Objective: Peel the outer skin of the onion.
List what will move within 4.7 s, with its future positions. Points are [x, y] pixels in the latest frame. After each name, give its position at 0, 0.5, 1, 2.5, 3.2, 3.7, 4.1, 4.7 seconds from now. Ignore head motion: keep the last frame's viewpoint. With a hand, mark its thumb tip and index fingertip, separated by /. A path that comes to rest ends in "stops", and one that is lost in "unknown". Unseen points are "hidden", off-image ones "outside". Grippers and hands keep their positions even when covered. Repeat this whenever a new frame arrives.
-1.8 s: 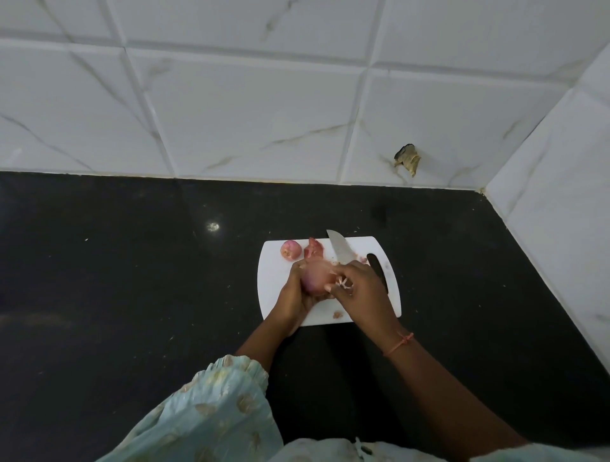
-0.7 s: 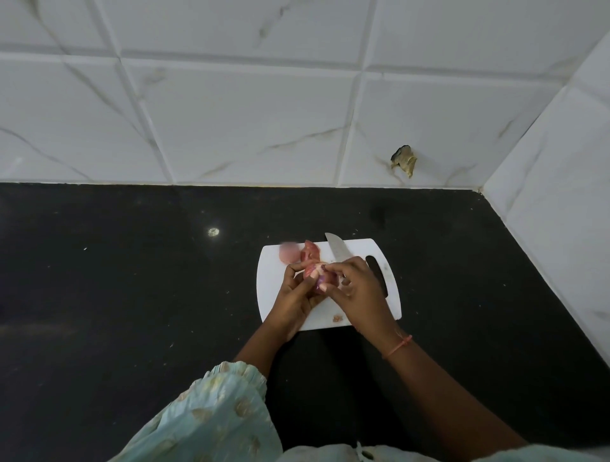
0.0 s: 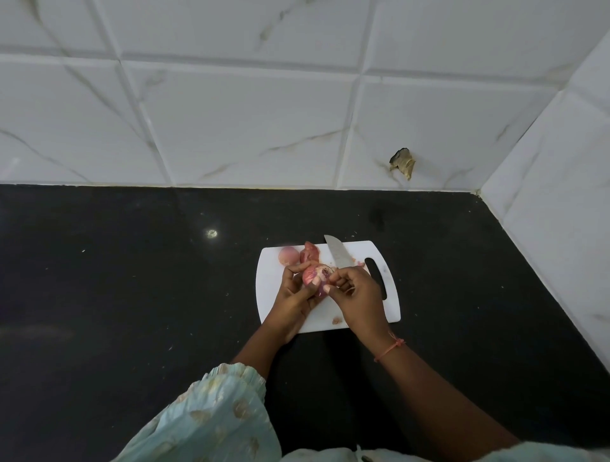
left hand: [318, 281]/[313, 263] [312, 271]/[314, 268] [332, 288]/[319, 269] [325, 288]/[320, 269] [333, 300]/[321, 270] [333, 306]/[324, 273] stops
right hand: [326, 286]/[330, 280] [327, 282]/[331, 282] [333, 281]/[340, 276] [332, 274]/[333, 267] [333, 279]/[335, 287] [325, 282]/[337, 285] [328, 284]/[339, 291] [327, 283]/[340, 289]

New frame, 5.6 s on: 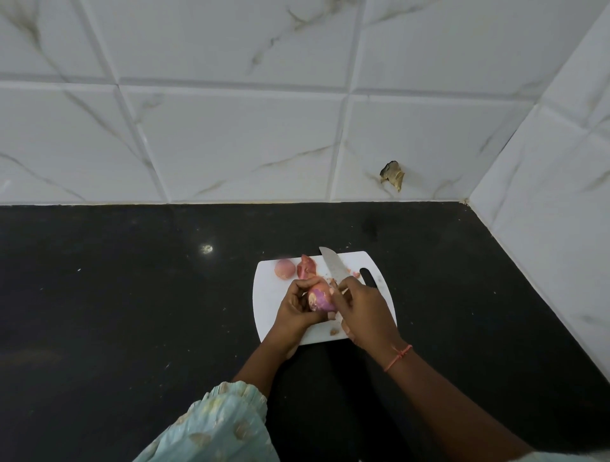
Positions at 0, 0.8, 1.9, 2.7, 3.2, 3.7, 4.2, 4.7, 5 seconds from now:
left hand: [333, 318]/[320, 286] [333, 313]/[317, 286] [330, 313]/[314, 286] [331, 317]/[314, 288] [332, 313]/[313, 286] [331, 311]/[315, 284] [327, 304]/[320, 281] [333, 314]/[320, 285] [334, 316]/[320, 285]
right hand: [331, 288]/[337, 291] [325, 295]/[329, 289] [321, 296]/[327, 288] [320, 295]/[330, 294] [329, 288]/[330, 286] [339, 290]/[342, 293] [325, 288]/[328, 284] stops

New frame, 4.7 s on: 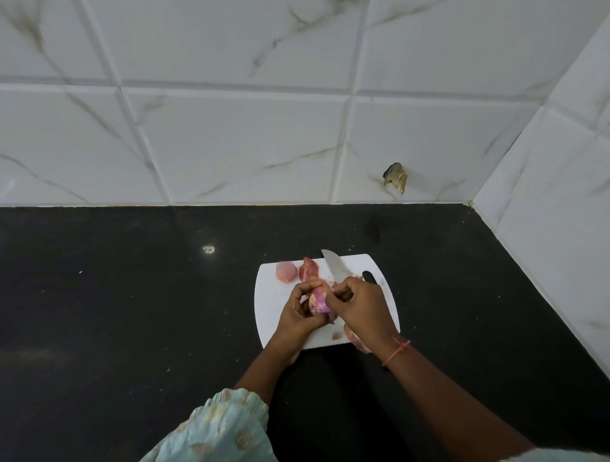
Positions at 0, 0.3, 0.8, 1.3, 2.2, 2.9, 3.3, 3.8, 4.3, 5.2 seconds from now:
right hand: [327, 295]/[332, 297] [329, 297]/[333, 299] [328, 296]/[334, 300] [325, 299]/[325, 289] [331, 296]/[333, 297] [331, 294]/[334, 296] [352, 300]/[355, 298] [324, 296]/[328, 293] [322, 300]/[330, 295] [321, 302]/[329, 297]

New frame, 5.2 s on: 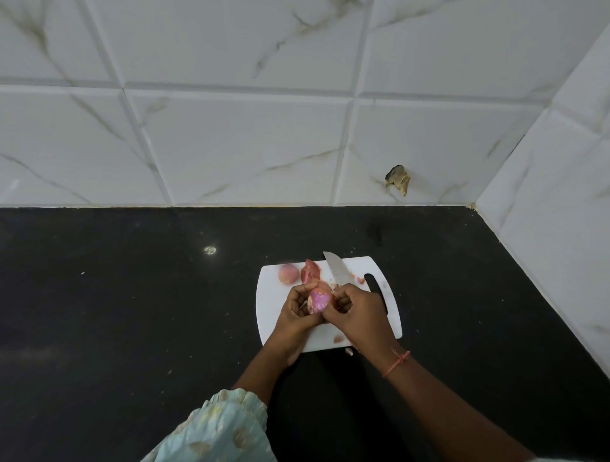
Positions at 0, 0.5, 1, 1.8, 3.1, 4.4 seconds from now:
right hand: [323, 305]/[331, 300] [327, 302]/[329, 298] [333, 297]/[335, 300] [326, 297]/[328, 297] [330, 300]/[330, 306] [324, 304]/[327, 308]

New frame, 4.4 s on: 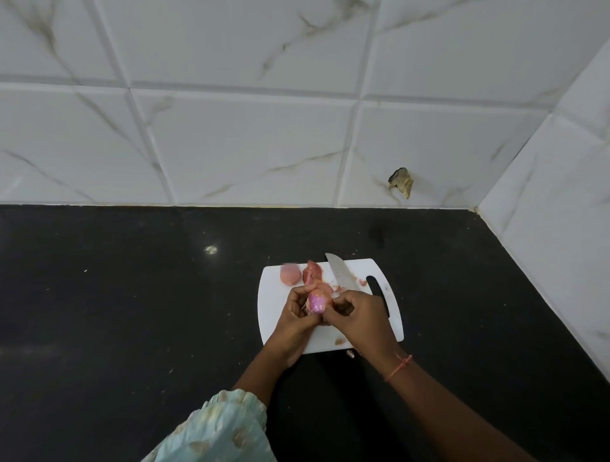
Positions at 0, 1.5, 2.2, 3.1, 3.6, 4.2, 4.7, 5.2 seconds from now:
left hand: [327, 317]/[318, 291] [306, 284]/[326, 289] [305, 282]/[328, 292] [316, 295]/[312, 287] [320, 303]/[316, 289] [313, 288]/[314, 285] [329, 316]/[320, 295] [331, 322]/[320, 295]
right hand: [327, 306]/[329, 310] [316, 318]/[317, 291] [324, 302]/[320, 294] [335, 295]/[337, 304] [320, 300]/[329, 307] [337, 303]/[338, 306] [342, 297]/[337, 286] [326, 313]/[326, 296]

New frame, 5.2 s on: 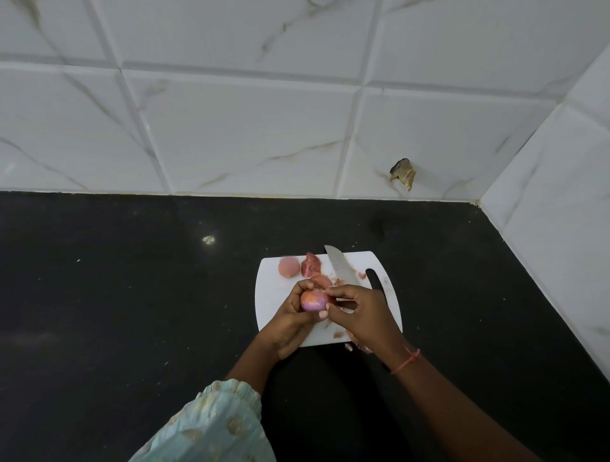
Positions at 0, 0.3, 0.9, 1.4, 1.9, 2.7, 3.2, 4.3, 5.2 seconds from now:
left hand: [330, 316]/[319, 288] [326, 311]/[319, 289] [326, 309]/[319, 288] [325, 310]/[319, 287] [327, 311]/[320, 288] [331, 310]/[321, 288] [331, 310]/[320, 288] [329, 315]/[320, 287] [332, 303]/[327, 280]
right hand: [325, 306]/[325, 289] [325, 307]/[326, 289] [327, 305]/[327, 290] [325, 310]/[327, 291] [332, 304]/[329, 293] [331, 303]/[330, 290] [328, 308]/[328, 292] [337, 303]/[334, 295] [331, 301]/[333, 305]

